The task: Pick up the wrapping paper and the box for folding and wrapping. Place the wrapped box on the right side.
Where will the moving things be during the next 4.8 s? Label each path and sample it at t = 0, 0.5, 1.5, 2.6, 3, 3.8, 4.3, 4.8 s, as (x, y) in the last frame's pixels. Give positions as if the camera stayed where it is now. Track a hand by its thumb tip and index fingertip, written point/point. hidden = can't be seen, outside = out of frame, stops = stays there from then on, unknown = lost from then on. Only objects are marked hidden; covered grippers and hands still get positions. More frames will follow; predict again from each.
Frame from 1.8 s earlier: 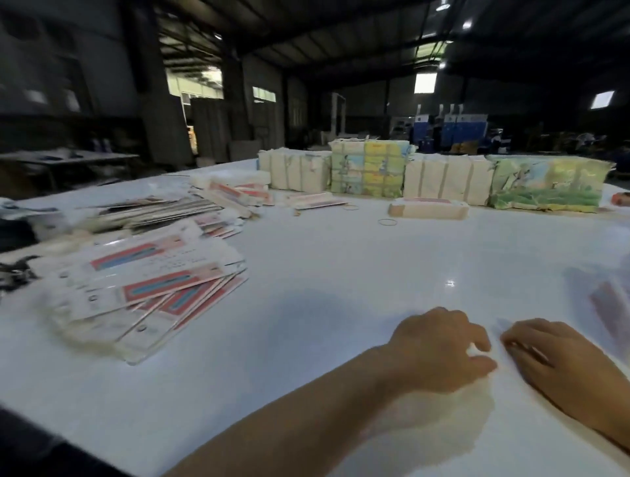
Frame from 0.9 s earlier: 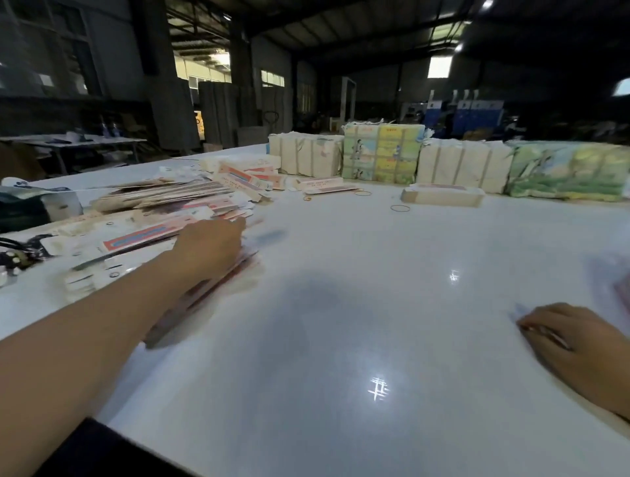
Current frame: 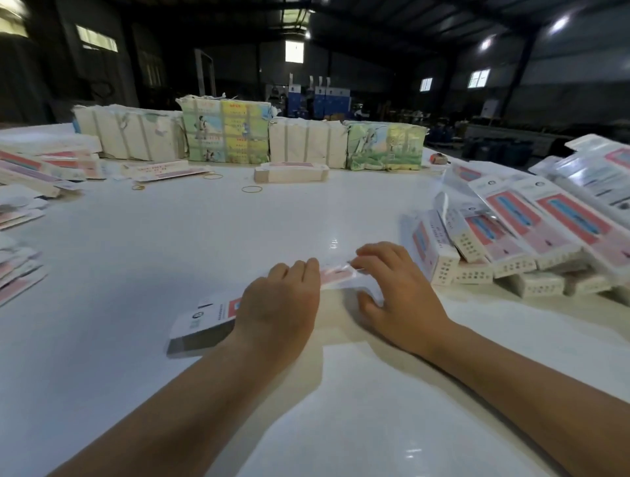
pink and white carton with blue toothbrush print: (268, 300) (280, 292) (288, 287) (300, 282) (309, 280) (289, 299) (274, 306) (280, 305)
left hand: (294, 302)/(301, 263) (301, 295)/(313, 262) (329, 318)/(300, 278) (329, 311)/(304, 271) (349, 296)/(320, 255) (348, 304)/(307, 272) (352, 306)/(310, 271) (350, 309)/(310, 283)
right hand: (363, 293)/(354, 266) (347, 278)/(344, 259) (360, 269)/(359, 269) (375, 264)/(389, 210) (374, 263)/(392, 201) (367, 250)/(344, 263) (362, 268)/(345, 261) (375, 272)/(355, 277)

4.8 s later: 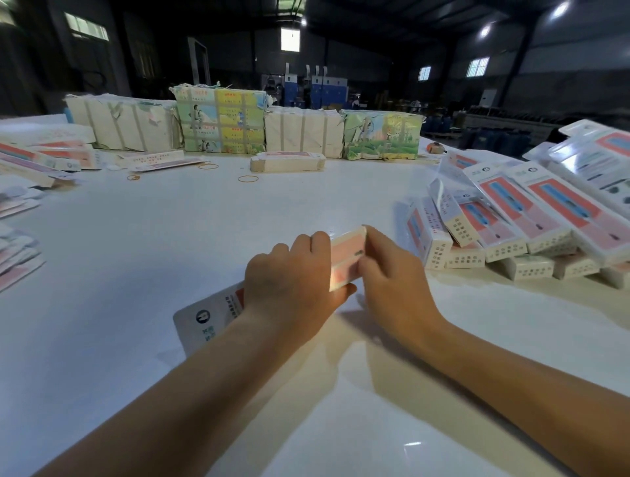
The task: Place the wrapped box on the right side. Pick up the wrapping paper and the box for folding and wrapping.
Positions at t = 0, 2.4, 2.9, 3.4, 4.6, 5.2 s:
pink and white carton with blue toothbrush print: hidden outside hidden hidden (285, 274) (292, 280)
left hand: (344, 291)/(305, 266) (346, 297)/(342, 278) unknown
right hand: (368, 254)/(349, 260) (361, 277)/(348, 271) unknown

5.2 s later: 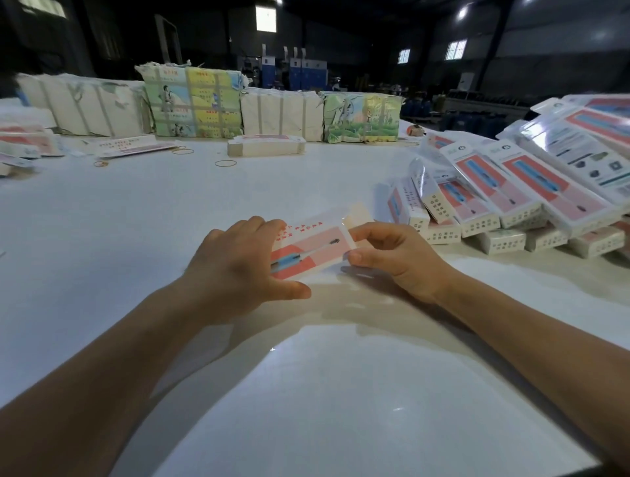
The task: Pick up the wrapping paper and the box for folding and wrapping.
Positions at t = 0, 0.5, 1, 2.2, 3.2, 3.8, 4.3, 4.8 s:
pink and white carton with blue toothbrush print: (273, 261) (277, 252) (280, 244) (279, 260) (266, 264) stops
left hand: (313, 287)/(291, 225) (319, 264)/(290, 246) (326, 257)/(285, 234) (338, 266)/(293, 237) (334, 264)/(288, 239) (325, 282)/(287, 240) (335, 276)/(292, 249) (334, 272)/(293, 241)
right hand: (345, 258)/(339, 245) (338, 238)/(343, 253) (359, 216)/(354, 193) (347, 222)/(391, 177) (352, 223)/(336, 218) (365, 236)/(332, 230) (362, 226)/(348, 242) (364, 229)/(343, 232)

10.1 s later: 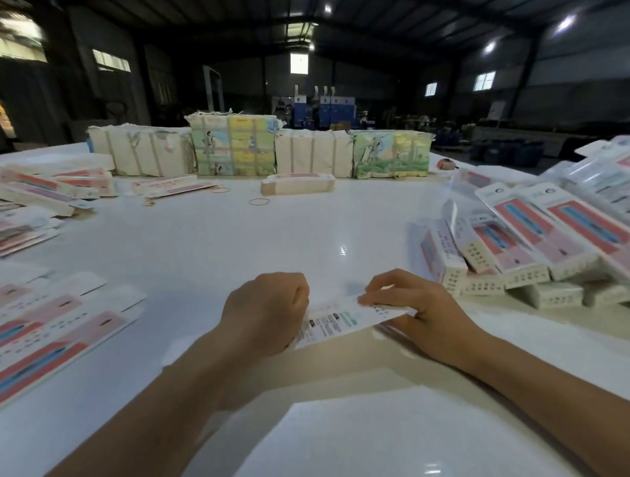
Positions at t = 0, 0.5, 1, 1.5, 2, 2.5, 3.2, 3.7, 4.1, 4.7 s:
pink and white carton with blue toothbrush print: (300, 329) (312, 319) (308, 306) (305, 312) (332, 301) (319, 291) (323, 285) (312, 308) (316, 312) (329, 310)
left hand: (295, 281)/(302, 296) (326, 255)/(300, 252) (340, 330)/(314, 267) (346, 331)/(314, 271) (375, 323)/(349, 272) (353, 330)/(314, 284) (367, 302)/(326, 272) (363, 332)/(320, 298) (367, 333)/(324, 304) (391, 333)/(346, 277)
right hand: (375, 312)/(360, 297) (386, 298)/(387, 314) (400, 269)/(402, 233) (382, 299)/(363, 273) (378, 300)/(377, 304) (396, 284)/(394, 287) (405, 261)/(404, 230) (393, 288)/(394, 239) (401, 279)/(384, 285) (397, 271)/(385, 276)

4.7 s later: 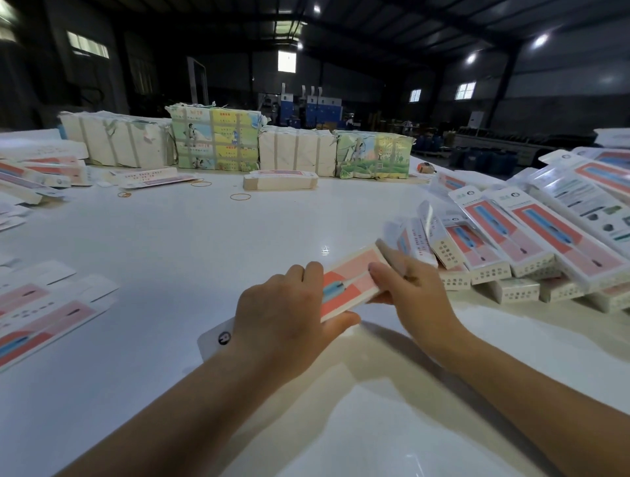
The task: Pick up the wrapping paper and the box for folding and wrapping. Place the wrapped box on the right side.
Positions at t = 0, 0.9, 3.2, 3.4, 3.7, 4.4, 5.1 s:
pink and white carton with blue toothbrush print: (303, 300) (281, 308) hidden hidden hidden hidden hidden
pink and white carton with blue toothbrush print: (20, 338) (20, 338) (20, 338) (20, 338) (20, 338) outside outside
left hand: (360, 320)/(321, 269) (343, 321)/(307, 282) unknown
right hand: (369, 263)/(358, 268) (371, 262)/(347, 259) unknown

